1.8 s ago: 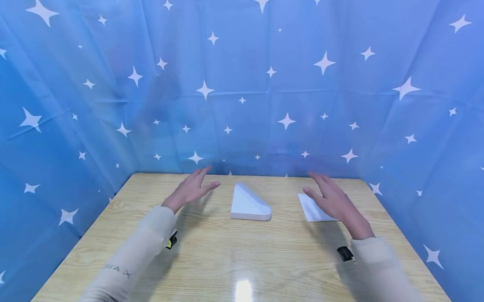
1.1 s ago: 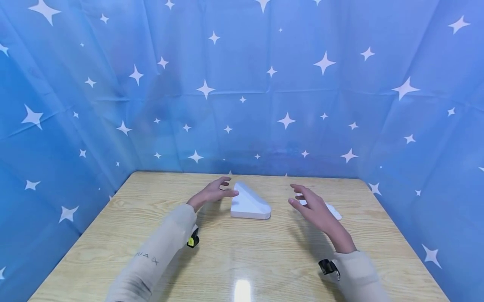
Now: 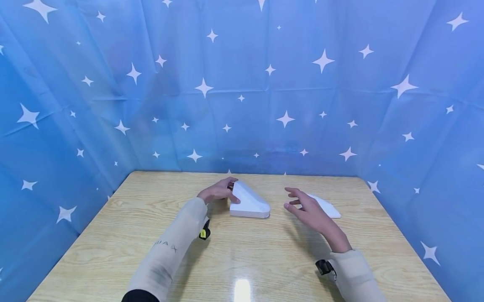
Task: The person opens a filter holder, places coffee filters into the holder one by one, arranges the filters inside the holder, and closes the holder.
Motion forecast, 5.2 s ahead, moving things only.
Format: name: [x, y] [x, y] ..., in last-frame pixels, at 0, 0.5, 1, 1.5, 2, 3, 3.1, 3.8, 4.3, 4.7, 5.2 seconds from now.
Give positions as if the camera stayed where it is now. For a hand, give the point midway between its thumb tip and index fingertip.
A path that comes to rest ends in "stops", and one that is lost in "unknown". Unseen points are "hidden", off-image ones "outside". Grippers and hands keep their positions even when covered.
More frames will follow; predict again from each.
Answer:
left hand: [245, 190] [244, 189] [244, 187] [244, 185] [242, 187] [243, 202] [243, 203] [243, 207] stops
right hand: [291, 196] [290, 197] [291, 197] [290, 197] [287, 196] [273, 195] [273, 195] [262, 195] [248, 197] [239, 196] [236, 196]

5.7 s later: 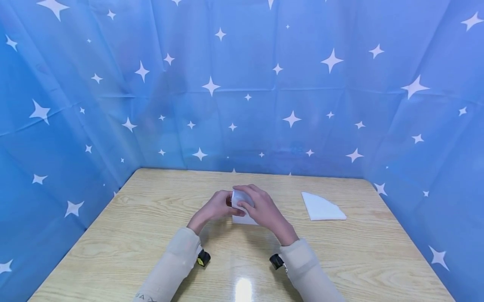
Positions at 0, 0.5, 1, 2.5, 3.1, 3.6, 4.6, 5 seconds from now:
right hand: [241, 195] [245, 194] [250, 192] [273, 188] [283, 189] [293, 192] [304, 199] [305, 200]

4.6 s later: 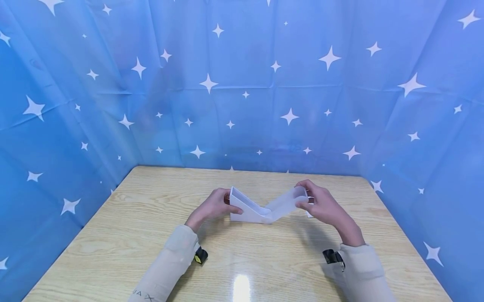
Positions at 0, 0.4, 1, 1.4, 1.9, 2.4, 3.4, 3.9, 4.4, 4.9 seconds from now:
white paper coffee filter: [311, 213] [311, 213] [311, 213] [311, 213] [317, 205] [317, 206] [319, 208] [319, 206] [320, 203] [321, 194]
right hand: [302, 197] [302, 198] [308, 200] [319, 194] [333, 199] [336, 208] [339, 210] [343, 208] [345, 205] [345, 198]

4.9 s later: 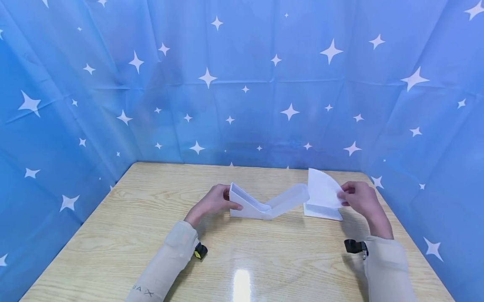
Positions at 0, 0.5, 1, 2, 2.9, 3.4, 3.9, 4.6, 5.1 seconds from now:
white paper coffee filter: [323, 190] [320, 178] [320, 168] [291, 169] [264, 181] [253, 184] [248, 188] stops
right hand: [345, 194] [344, 181] [344, 172] [317, 172] [286, 181] [275, 185] [270, 190] [268, 193] [266, 194]

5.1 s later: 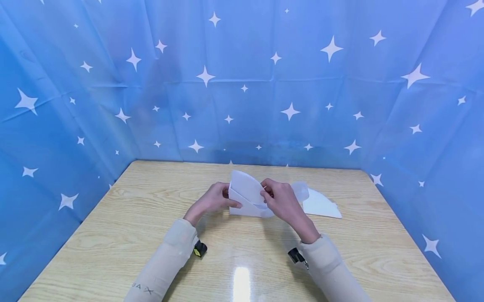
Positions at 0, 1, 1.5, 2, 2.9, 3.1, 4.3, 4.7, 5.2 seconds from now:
white paper coffee filter: [245, 188] [247, 194] [245, 195] [245, 196] stops
right hand: [265, 192] [266, 192] [265, 195] [265, 198] [264, 202] [264, 203] [262, 205] [266, 198] [287, 183]

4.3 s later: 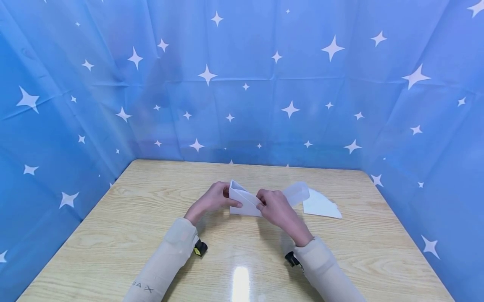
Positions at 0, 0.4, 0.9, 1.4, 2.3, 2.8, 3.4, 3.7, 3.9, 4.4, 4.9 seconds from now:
right hand: [263, 205] [266, 198] [287, 182] [309, 174] [331, 191] [335, 198] [336, 203] [337, 204] [337, 204] [337, 202] [341, 197]

